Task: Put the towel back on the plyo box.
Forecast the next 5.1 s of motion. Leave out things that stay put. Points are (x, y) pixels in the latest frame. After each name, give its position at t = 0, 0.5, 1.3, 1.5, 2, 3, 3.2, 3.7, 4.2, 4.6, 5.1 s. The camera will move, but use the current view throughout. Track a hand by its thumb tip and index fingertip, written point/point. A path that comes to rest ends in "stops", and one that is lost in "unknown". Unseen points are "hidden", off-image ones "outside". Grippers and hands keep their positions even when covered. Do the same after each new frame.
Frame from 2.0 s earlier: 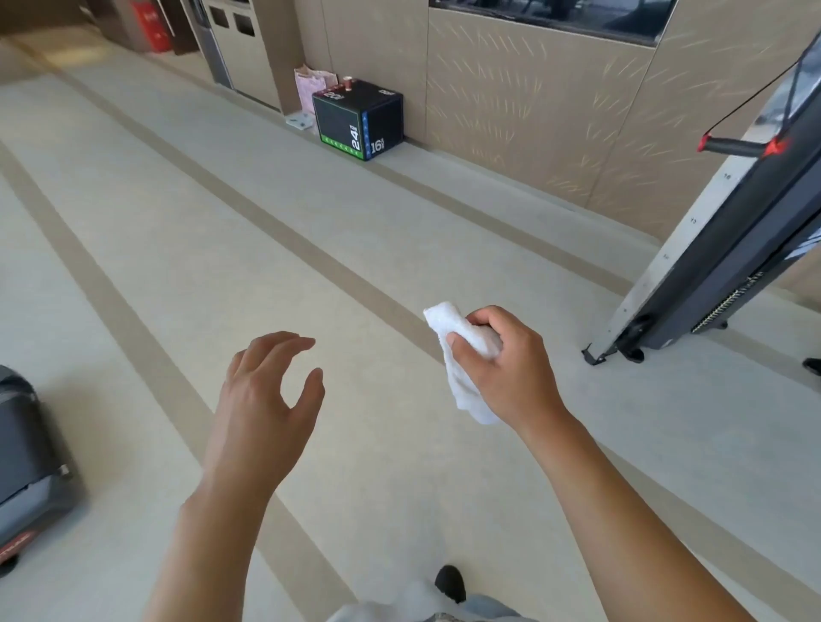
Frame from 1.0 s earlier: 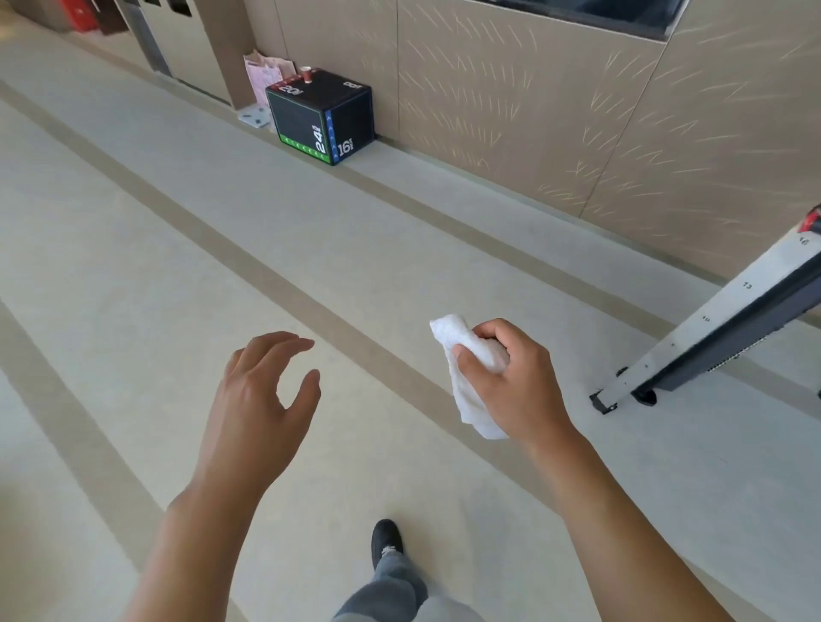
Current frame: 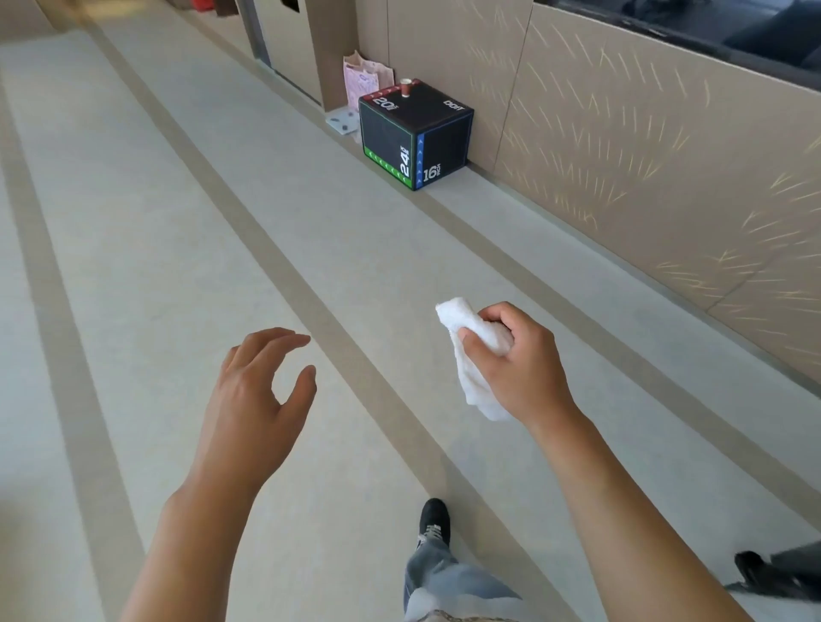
small white towel: (475, 357) (470, 215) (414, 89) (406, 79) (404, 52) (382, 2) outside outside (403, 5) (407, 37) (409, 79)
left hand: (306, 375)/(307, 344) (356, 218)/(354, 198) (345, 80)/(348, 69) (344, 67)/(346, 57) (347, 49)/(348, 40) outside outside outside outside (390, 28)/(393, 27) (399, 66)/(402, 65)
right hand: (467, 331)/(478, 337) (464, 197)/(473, 202) (411, 78)/(417, 79) (404, 69)/(409, 70) (400, 44)/(406, 44) outside outside outside (404, 2)/(406, 2) (408, 35)/(410, 36) (410, 78)/(412, 78)

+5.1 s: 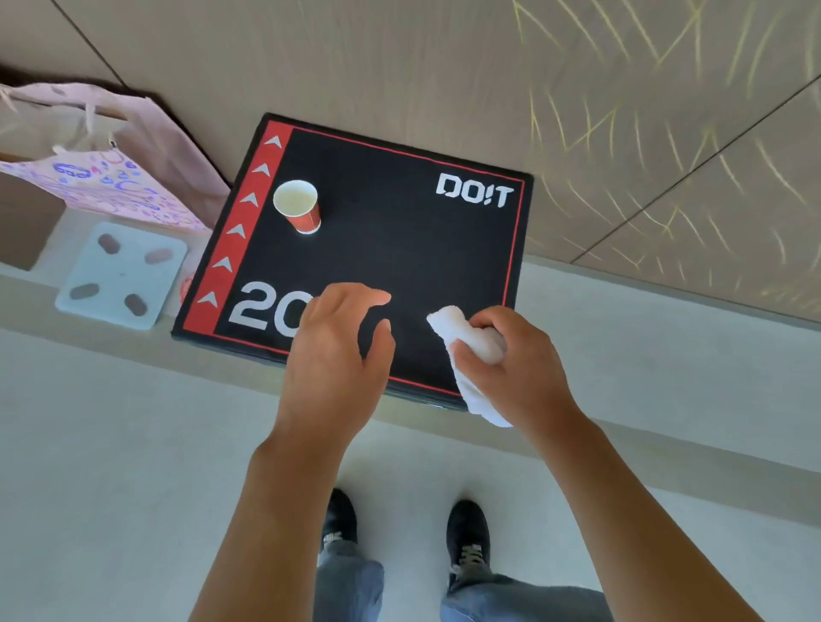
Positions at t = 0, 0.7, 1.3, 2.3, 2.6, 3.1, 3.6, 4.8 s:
small white towel: (470, 360) (430, 313) (443, 331) (413, 289) (418, 280) (421, 276) (419, 277) (427, 302)
left hand: (377, 325)/(383, 299) (405, 292)/(410, 281) (418, 309)/(420, 299) (391, 298)/(394, 288) (400, 297)/(403, 286) (408, 305)/(416, 289) (407, 309)/(422, 297) (425, 322)/(422, 301)
right hand: (463, 345)/(474, 340) (411, 307)/(424, 294) (439, 307)/(436, 300) (434, 296)/(428, 290) (447, 296)/(441, 292) (441, 303)/(434, 289) (445, 309)/(433, 295) (449, 306)/(433, 297)

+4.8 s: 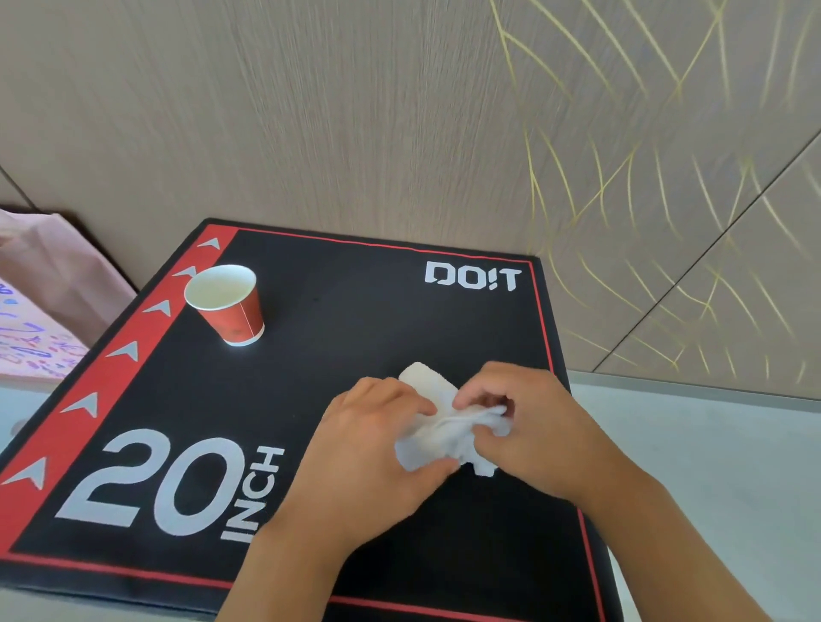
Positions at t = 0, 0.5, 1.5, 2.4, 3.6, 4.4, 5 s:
small white towel: (446, 425) (391, 415) (403, 413) (401, 423) (357, 384) (386, 437) (393, 403)
left hand: (452, 464)/(438, 424) (344, 399)/(375, 379) (365, 376)/(375, 370) (329, 395)/(318, 356) (242, 408)/(247, 408) (327, 483)/(329, 472) (378, 494)/(380, 473)
right hand: (484, 427)/(456, 412) (431, 429)/(425, 381) (437, 409)/(432, 392) (459, 401)/(465, 365) (270, 473)/(305, 443) (407, 569)/(383, 503) (431, 504)/(411, 469)

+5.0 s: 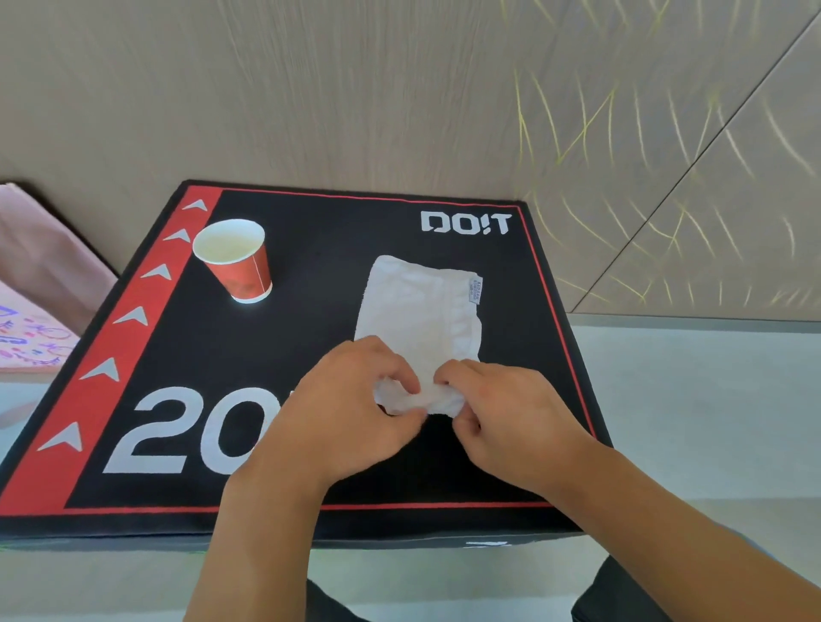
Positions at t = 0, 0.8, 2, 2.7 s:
small white towel: (421, 333) (435, 369) (419, 336) (485, 306)
left hand: (420, 411)/(420, 393) (380, 370)/(386, 392) (396, 361)/(396, 330) (440, 349)/(447, 329)
right hand: (462, 419)/(442, 391) (482, 381)/(463, 379) (423, 343)/(408, 314) (500, 310)/(479, 288)

